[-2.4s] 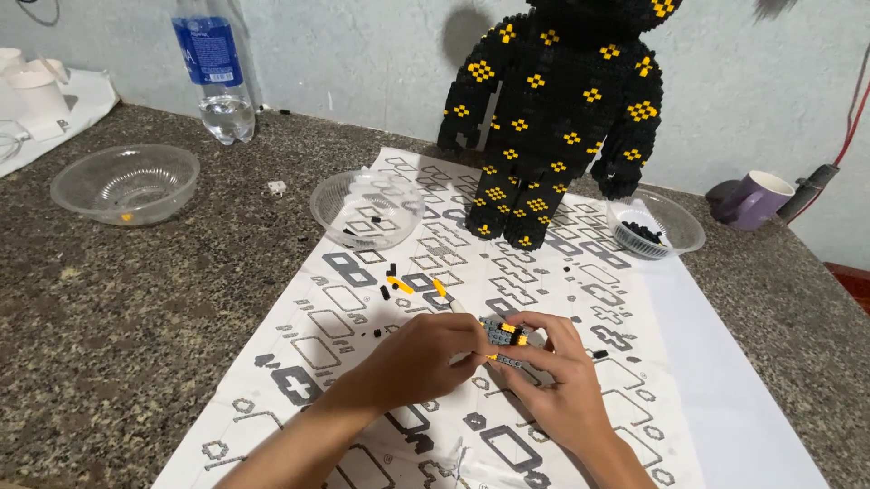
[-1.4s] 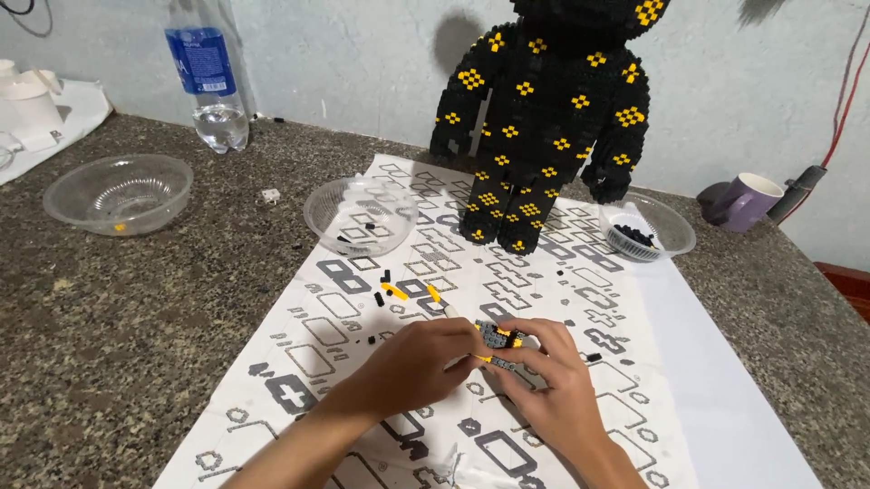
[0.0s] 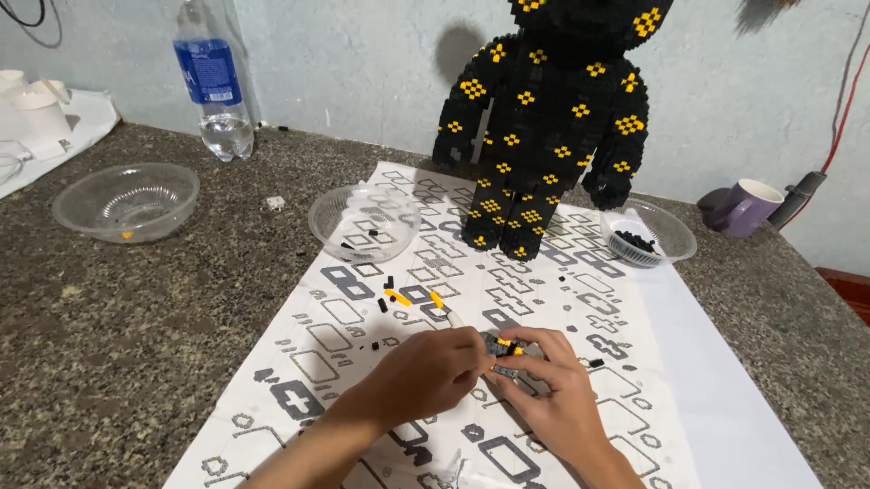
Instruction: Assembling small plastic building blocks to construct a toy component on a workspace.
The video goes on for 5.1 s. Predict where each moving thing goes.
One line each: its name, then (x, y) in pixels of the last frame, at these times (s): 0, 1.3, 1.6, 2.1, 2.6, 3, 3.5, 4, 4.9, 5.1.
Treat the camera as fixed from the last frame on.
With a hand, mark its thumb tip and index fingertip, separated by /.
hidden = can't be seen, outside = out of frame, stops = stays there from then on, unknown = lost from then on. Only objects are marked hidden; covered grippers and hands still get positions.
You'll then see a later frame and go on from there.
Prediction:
black and yellow block assembly: (503, 353) (485, 359) (485, 377) (483, 374) (483, 374) (481, 377) (475, 382) stops
left hand: (477, 373)/(477, 370) (478, 333)/(485, 329) (483, 342)/(489, 334) (487, 355)/(492, 346) (495, 365)/(485, 358) (494, 367)/(483, 360) (480, 360)/(480, 356) (478, 359)/(482, 353) (478, 363)/(478, 359) (476, 365)/(483, 350)
right hand: (496, 383)/(493, 364) (516, 345)/(515, 328) (499, 363)/(493, 341) (501, 367)/(497, 352) (503, 370)/(495, 354) (501, 369)/(497, 355) (493, 374)/(489, 358) stops

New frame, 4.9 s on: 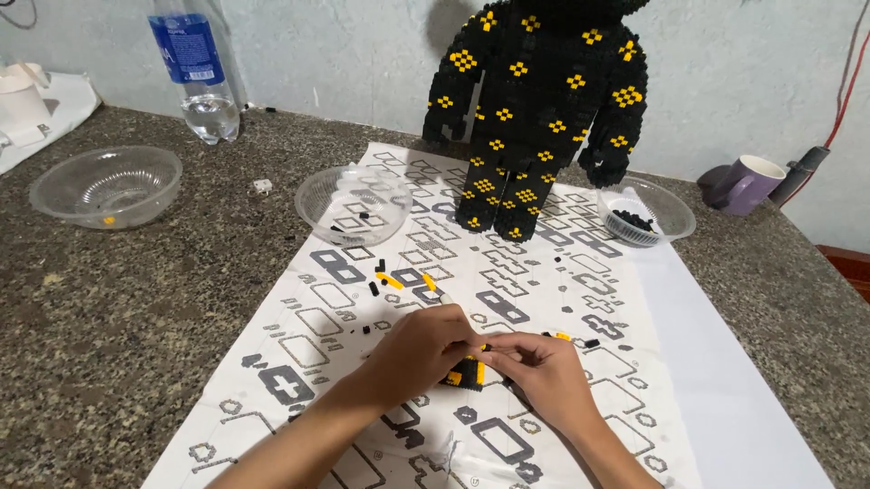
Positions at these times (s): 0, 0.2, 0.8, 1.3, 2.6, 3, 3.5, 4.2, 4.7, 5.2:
black and yellow block assembly: (465, 371) (464, 366) (462, 365) (470, 361) (477, 355) (476, 357) (474, 369) (472, 373) stops
left hand: (471, 348)/(471, 344) (469, 351)/(476, 335) (468, 333)/(469, 327) (466, 344)/(474, 331) (476, 345)/(492, 318) (476, 345)/(490, 321) (470, 344)/(469, 340) (477, 340)/(471, 341) (471, 344)/(465, 335) (488, 333)/(463, 345)

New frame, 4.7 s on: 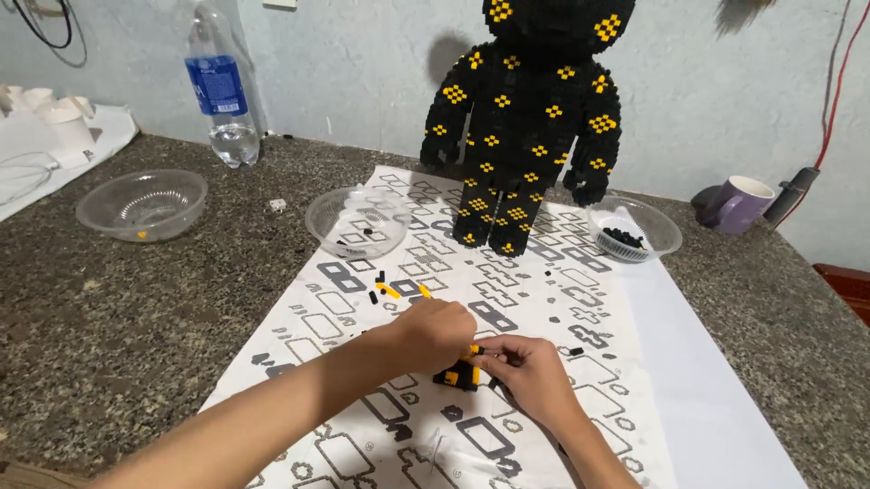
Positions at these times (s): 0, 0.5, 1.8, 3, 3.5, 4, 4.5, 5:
left hand: (462, 347)/(456, 338) (476, 336)/(453, 347) (472, 381)/(469, 357) (452, 345)/(435, 348) (455, 345)/(441, 346) (461, 355)/(463, 347) (453, 350)/(449, 343) (393, 343)/(385, 309)

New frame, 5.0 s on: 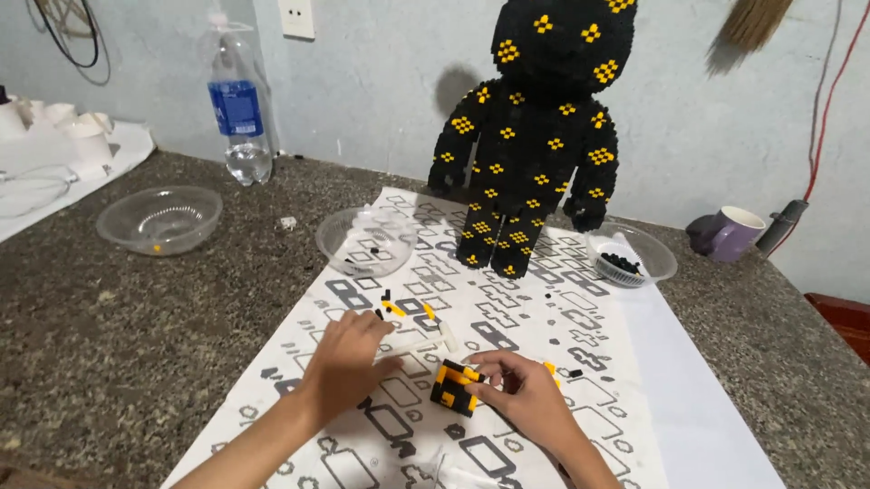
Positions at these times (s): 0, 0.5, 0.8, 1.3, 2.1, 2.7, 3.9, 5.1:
small white-headed mallet: (424, 344) (451, 354) (462, 346) (463, 358) stops
left hand: (399, 363)/(392, 330) (410, 390)/(435, 347) (414, 416)/(445, 347) (405, 417)/(441, 358) (403, 416)/(440, 360) (401, 417)/(441, 359) (408, 421)/(443, 362) (416, 449)/(444, 366)
right hand: (472, 392)/(471, 364) (470, 391)/(471, 357) (467, 395)/(472, 356) (464, 396)/(469, 359) (462, 401)/(466, 364) (464, 397)/(467, 363) (474, 394)/(473, 364) (481, 385)/(493, 369)

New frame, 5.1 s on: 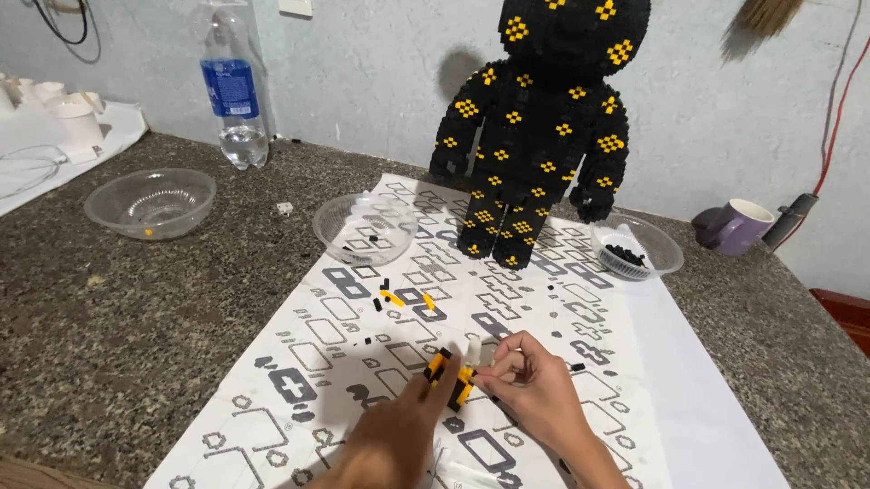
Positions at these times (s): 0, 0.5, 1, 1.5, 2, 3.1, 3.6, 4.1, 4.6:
black and yellow block assembly: (454, 380) (455, 381) (455, 381) (454, 390) (464, 395) (503, 349) (499, 348) (493, 360) (493, 368)
small white-headed mallet: (466, 353) (464, 348) (459, 350) (402, 340) hidden (362, 373) stops
left hand: (414, 442)/(445, 358) (423, 431)/(443, 355) (421, 423)/(448, 354) (359, 370)/(384, 341) (460, 388)/(468, 363) (483, 359)/(497, 348) (480, 367)/(492, 356) (488, 377)/(491, 353) (477, 382)/(498, 351)
right hand: (482, 378)/(494, 363) (481, 379)/(497, 366) (481, 378)/(498, 366) (485, 377)/(495, 359) (494, 379)/(498, 361) (505, 381)/(518, 322) (508, 378)/(506, 331) (503, 388)/(497, 340) (500, 391)/(492, 360)

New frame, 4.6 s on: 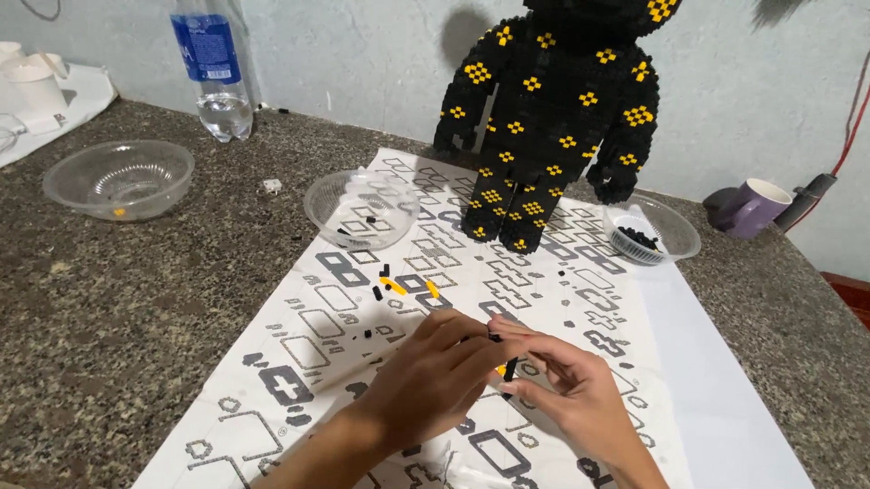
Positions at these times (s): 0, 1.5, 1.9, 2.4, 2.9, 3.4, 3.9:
black and yellow block assembly: (504, 363) (498, 354) (499, 353) (492, 345) stops
left hand: (488, 380)/(514, 347) (473, 375)/(494, 358) (481, 369)/(494, 351) (482, 363)/(485, 357) stops
right hand: (511, 386)/(501, 353) (503, 383)/(495, 336) (505, 381)/(497, 336) (503, 390)/(494, 344) stops

